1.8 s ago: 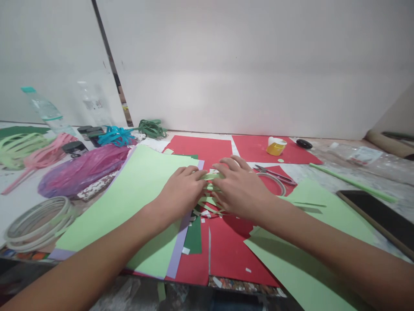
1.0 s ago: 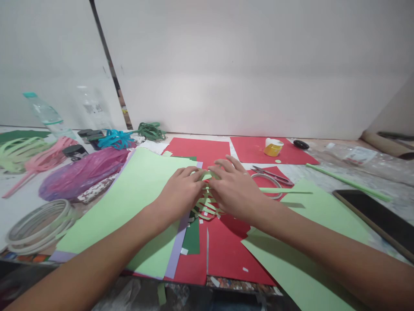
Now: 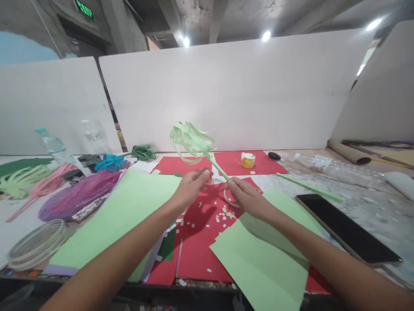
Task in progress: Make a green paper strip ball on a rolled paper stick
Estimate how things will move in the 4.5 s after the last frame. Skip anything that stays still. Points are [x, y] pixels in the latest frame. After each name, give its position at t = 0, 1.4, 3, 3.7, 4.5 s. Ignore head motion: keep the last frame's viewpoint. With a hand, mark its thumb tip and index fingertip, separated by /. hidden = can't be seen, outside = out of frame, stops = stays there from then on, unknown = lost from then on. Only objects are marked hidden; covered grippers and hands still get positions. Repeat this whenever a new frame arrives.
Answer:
green paper strip ball on a stick: [199, 149] [216, 152] stops
left hand: [208, 168]/[211, 172] [230, 167]/[235, 171] unknown

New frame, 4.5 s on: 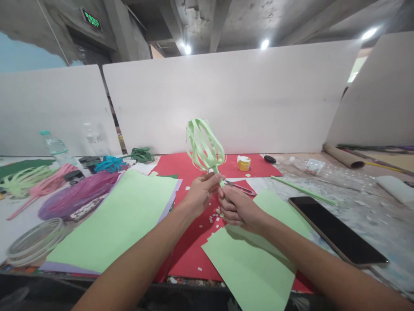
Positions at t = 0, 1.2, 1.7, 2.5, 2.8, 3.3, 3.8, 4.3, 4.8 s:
left hand: [223, 174]/[219, 180] [225, 176]/[224, 184] [224, 176]/[228, 181] [228, 178]/[225, 182] [225, 175]/[228, 177] [229, 179]/[225, 184] [227, 175]/[227, 183] [227, 176]/[228, 182] [227, 177]/[225, 185]

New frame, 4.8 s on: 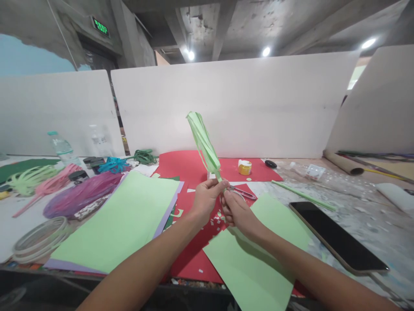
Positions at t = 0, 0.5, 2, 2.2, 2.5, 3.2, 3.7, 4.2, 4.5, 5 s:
green paper strip ball on a stick: [208, 152] [210, 153] [201, 145] [200, 145] [200, 145] [201, 144] [200, 146] [198, 147] [196, 149] [202, 144]
left hand: [229, 180]/[227, 188] [227, 179]/[228, 188] [193, 147]/[191, 150] [195, 143]/[185, 156] [185, 148]/[180, 159] [181, 145]/[174, 147] [182, 137]/[179, 142] [177, 141]/[168, 141] [168, 144]/[160, 141] [178, 147]/[176, 149]
right hand: [223, 189]/[225, 205] [226, 185]/[230, 202] [232, 186]/[236, 202] [231, 188]/[237, 203] [231, 187]/[238, 201] [233, 187]/[240, 199] [233, 188]/[239, 200] [233, 189]/[240, 201] [233, 190]/[240, 201] [238, 185]/[236, 190]

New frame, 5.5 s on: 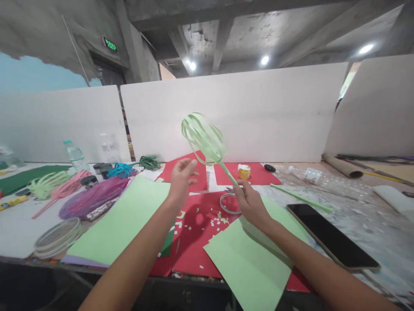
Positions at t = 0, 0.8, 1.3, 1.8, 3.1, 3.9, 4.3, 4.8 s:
green paper strip ball on a stick: [208, 146] [209, 148] [206, 149] [201, 145] [200, 148] [218, 154] [214, 154] [208, 153]
left hand: [200, 161]/[197, 162] [231, 171]/[229, 176] [223, 164]/[221, 169] [211, 152]/[210, 157] [215, 164]/[217, 164] [226, 176]/[232, 176] [227, 175]/[231, 176] [218, 167]/[221, 166]
right hand: [234, 187]/[234, 191] [231, 189]/[230, 193] [230, 190]/[230, 197] [228, 192]/[229, 198] [228, 187]/[230, 201] [230, 188]/[227, 202] [228, 183]/[230, 199] [226, 185]/[228, 202]

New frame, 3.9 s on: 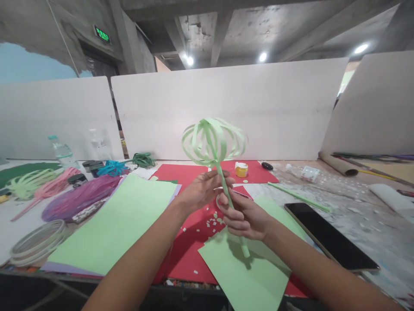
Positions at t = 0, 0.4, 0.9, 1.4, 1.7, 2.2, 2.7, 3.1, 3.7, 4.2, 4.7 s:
green paper strip ball on a stick: [214, 151] [210, 152] [203, 150] [207, 150] [200, 147] [170, 185] stops
thin white tape roll: [222, 202] [222, 202] [222, 202] [222, 202] [222, 202] [222, 202] [232, 194] [218, 187] [212, 187] [210, 194] [209, 197]
left hand: [222, 176]/[229, 176] [223, 174]/[228, 175] [213, 165]/[217, 165] [214, 168]/[216, 166] [218, 171]/[220, 168] [199, 194]/[205, 191] [209, 193]/[211, 188] [219, 191]/[222, 193] [220, 197]/[213, 170] [222, 206]/[217, 180] [221, 212]/[219, 186]
right hand: [227, 188]/[223, 203] [224, 183]/[226, 200] [222, 185]/[224, 203] [218, 188]/[220, 201] [221, 186]/[222, 189] [213, 188]/[210, 190] [236, 185]/[236, 187] [226, 179]/[228, 180] [223, 182]/[225, 186] [220, 191]/[219, 187] [221, 196]/[219, 195]

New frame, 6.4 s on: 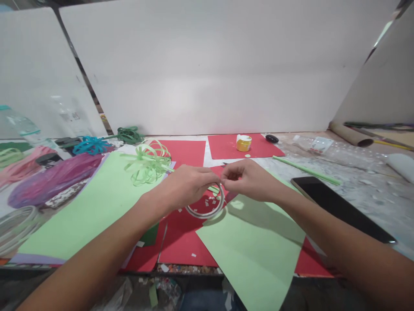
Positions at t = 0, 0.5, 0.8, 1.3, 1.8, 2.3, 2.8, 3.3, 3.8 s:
green paper strip ball on a stick: [151, 164] [151, 164] [151, 164] [151, 164] [151, 164] [151, 164] [139, 168] stops
thin white tape roll: [205, 199] [214, 163] stops
small piece of white tape: hidden [227, 160] [220, 170] [203, 170] [196, 169] [199, 167] [200, 178] [194, 180] hidden
left hand: [212, 182]/[219, 190] [221, 156]/[223, 153] [217, 170]/[213, 176] [196, 167]/[196, 167] [191, 168]/[193, 171] [177, 159]/[182, 150] [187, 175]/[193, 182] [183, 175]/[184, 184] [188, 176]/[193, 180]
right hand: [227, 180]/[229, 185] [230, 157]/[229, 156] [225, 167]/[223, 167] [208, 174]/[211, 178] [200, 168]/[199, 168] [203, 166]/[204, 171] [208, 180]/[206, 171] [200, 178]/[202, 181] [200, 178]/[203, 183]

